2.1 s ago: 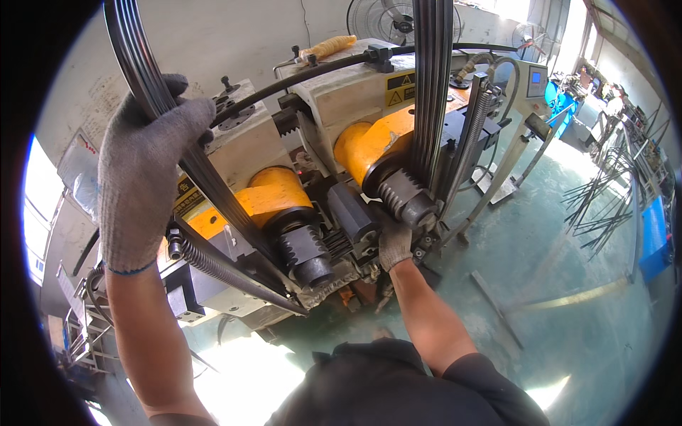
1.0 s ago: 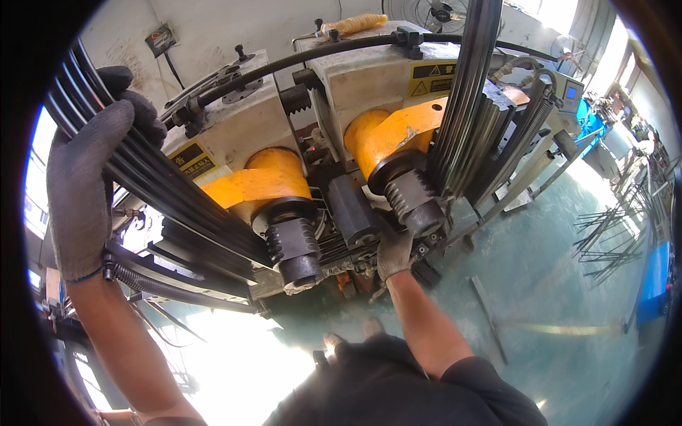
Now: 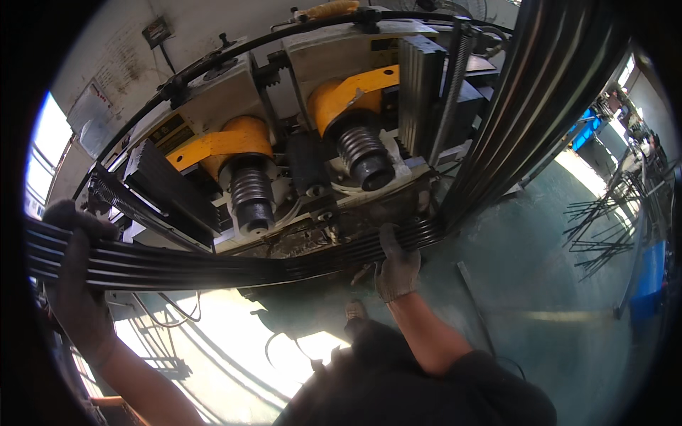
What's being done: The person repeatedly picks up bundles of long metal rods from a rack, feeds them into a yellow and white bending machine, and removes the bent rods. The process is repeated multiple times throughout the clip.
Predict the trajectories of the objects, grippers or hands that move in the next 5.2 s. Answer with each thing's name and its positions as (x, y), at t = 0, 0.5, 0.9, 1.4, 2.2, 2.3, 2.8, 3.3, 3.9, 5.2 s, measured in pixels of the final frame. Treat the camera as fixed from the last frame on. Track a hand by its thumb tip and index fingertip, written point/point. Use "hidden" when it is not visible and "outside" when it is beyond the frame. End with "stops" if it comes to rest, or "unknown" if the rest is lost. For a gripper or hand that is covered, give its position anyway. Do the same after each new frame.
bundle of black metal rods: (341, 259) (586, 330) (628, 283) hidden hidden hidden hidden hidden hidden hidden
left hand: (84, 252)/(79, 226) (358, 355)/(362, 346) (462, 350)/(465, 344) (466, 364)/(455, 357) outside outside outside outside unknown
right hand: (387, 228)/(387, 222) (584, 336)/(582, 337) (628, 297)/(628, 299) (614, 252)/(613, 249) (381, 346)/(389, 342) (362, 361)/(370, 357) (183, 396)/(186, 389) (163, 418)/(164, 413) (140, 417)/(138, 409) (136, 423)/(137, 421)

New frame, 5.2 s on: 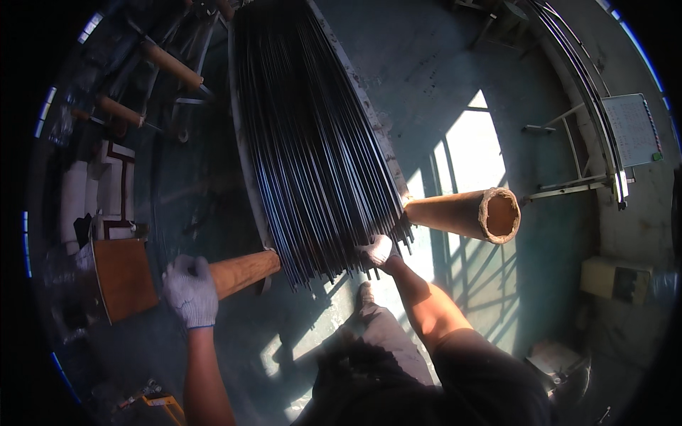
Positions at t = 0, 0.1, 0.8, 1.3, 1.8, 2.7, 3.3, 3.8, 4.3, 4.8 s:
bundle of black metal rods: hidden (350, 195) (389, 303) outside outside outside outside outside stops
left hand: (197, 260)/(194, 266) (197, 260)/(194, 265) (374, 319)/(378, 321) (408, 399)/(405, 401) outside outside outside outside outside outside
right hand: (356, 246)/(363, 247) (356, 244)/(360, 249) (415, 418)/(421, 417) outside outside outside outside outside stops

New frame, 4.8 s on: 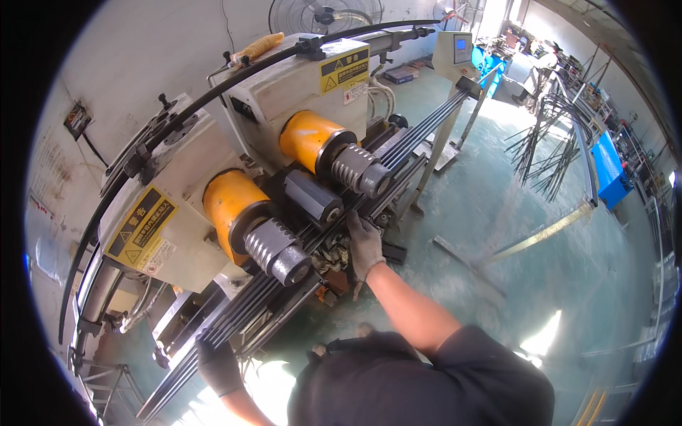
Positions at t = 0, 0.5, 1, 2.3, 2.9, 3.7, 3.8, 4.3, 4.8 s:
bundle of black metal rods: (318, 234) (277, 289) (255, 296) (324, 270) (323, 292) (325, 234) (323, 232) (314, 237) (310, 237)
left hand: (213, 343)/(209, 336) (218, 346)/(207, 336) (168, 383)/(168, 373) (180, 425)/(184, 415) (238, 362)/(235, 358) (211, 368)/(202, 360) (206, 370)/(196, 361) (108, 365)/(113, 345) (60, 248)/(61, 233)
right hand: (353, 213)/(341, 216) (376, 257)/(372, 261) (393, 309)/(393, 307) (383, 330)/(386, 327) (367, 288)/(373, 282) (357, 221)/(351, 218) (354, 215)/(347, 212) (341, 189)/(331, 193) (324, 191)/(325, 189)

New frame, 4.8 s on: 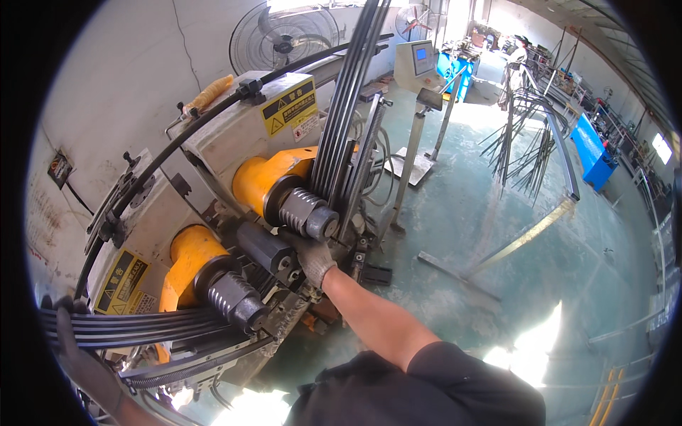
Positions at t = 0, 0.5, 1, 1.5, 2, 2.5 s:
left hand: (57, 310)/(56, 295) (100, 206)/(94, 190) (102, 204)/(95, 190) (102, 201)/(93, 189) (89, 201)/(87, 186) (75, 224)/(77, 220)
right hand: (282, 235)/(285, 231) (284, 232)/(286, 233) (284, 231)/(285, 232) (285, 232)/(287, 230) (288, 231)/(289, 230) (294, 243)/(290, 237)

